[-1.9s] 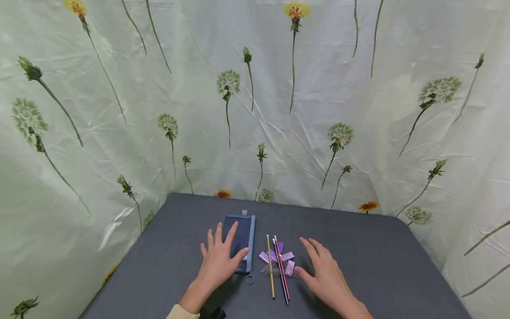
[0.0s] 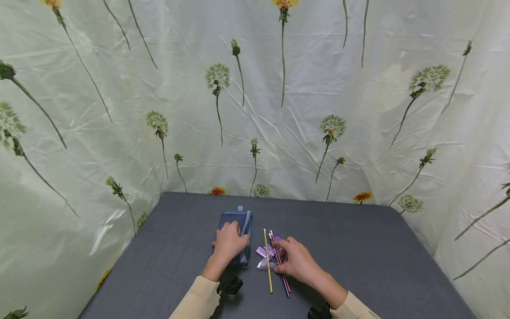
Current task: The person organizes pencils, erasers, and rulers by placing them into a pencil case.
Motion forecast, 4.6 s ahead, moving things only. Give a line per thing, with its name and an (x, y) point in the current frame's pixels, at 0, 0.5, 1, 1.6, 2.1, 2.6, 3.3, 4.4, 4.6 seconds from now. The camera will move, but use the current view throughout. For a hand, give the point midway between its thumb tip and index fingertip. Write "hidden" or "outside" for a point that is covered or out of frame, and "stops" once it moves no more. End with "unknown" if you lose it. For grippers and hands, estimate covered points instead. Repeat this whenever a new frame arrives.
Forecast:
clear plastic triangle ruler: (267, 264) (269, 263) (280, 261) (274, 246) (271, 240) (266, 234) (261, 229) (257, 224) (255, 224)
left hand: (238, 239) (236, 239) (238, 238) (235, 235) (234, 232) (235, 230) (237, 229) (234, 226) (234, 226)
right hand: (271, 260) (275, 259) (282, 253) (278, 242) (274, 233) (268, 229) (264, 223) (261, 218) (259, 217)

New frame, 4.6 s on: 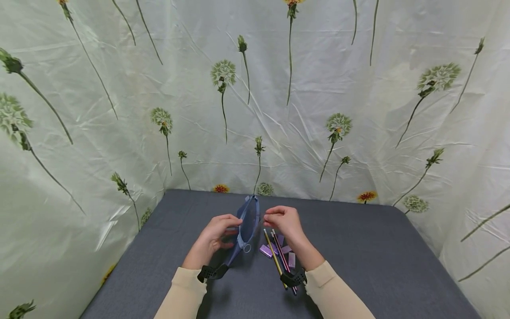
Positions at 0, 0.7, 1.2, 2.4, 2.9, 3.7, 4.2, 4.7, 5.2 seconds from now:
right hand: (263, 216) (259, 218) (257, 213) (252, 217) (253, 216) (256, 215) (264, 216) (274, 225) (278, 244)

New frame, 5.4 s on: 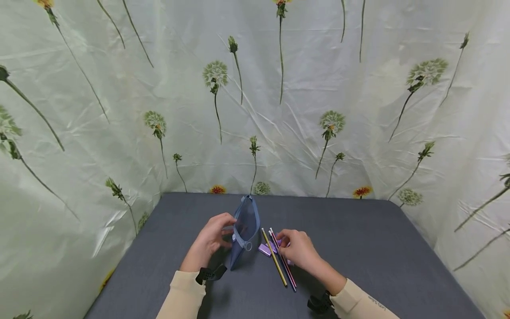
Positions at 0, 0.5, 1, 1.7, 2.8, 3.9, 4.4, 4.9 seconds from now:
red striped pencil: (283, 258) (283, 258) (283, 258) (284, 259) (284, 252) (282, 242) (277, 236) (270, 230)
right hand: (277, 247) (279, 250) (278, 252) (276, 251) (277, 243) (277, 233) (271, 227) (265, 221)

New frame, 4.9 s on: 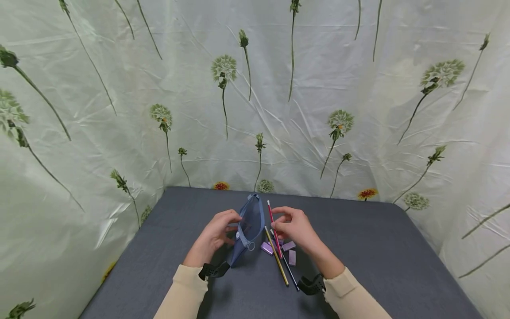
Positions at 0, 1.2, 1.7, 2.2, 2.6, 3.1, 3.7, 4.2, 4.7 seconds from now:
red striped pencil: (275, 229) (263, 222) (260, 221) (256, 224) (254, 228) (250, 227) (245, 226) stops
right hand: (269, 220) (258, 215) (255, 213) (251, 215) (248, 217) (250, 215) (263, 210) (272, 226) (276, 247)

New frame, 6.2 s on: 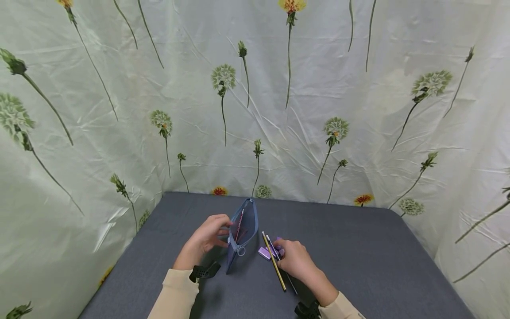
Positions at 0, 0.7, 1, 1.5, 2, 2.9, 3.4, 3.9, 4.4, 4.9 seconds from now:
dark blue striped pencil: (281, 264) (282, 261) (280, 256) (279, 252) (276, 247) (266, 235) (262, 229) (259, 229) (254, 229) (252, 229)
right hand: (275, 257) (275, 252) (276, 249) (276, 244) (272, 238) (263, 227) (259, 222) (254, 221) (249, 224) (248, 224)

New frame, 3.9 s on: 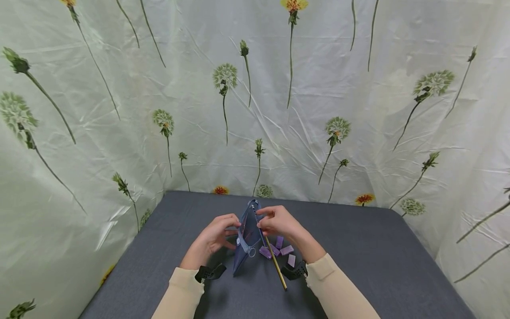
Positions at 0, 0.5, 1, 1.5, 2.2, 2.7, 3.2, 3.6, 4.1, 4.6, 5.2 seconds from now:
dark blue striped pencil: (260, 228) (255, 228) (253, 229) (252, 229) (245, 228) stops
right hand: (256, 220) (251, 223) (250, 223) (248, 224) (252, 219) (259, 218) (266, 222) (268, 225) (272, 233) (272, 243) (273, 252)

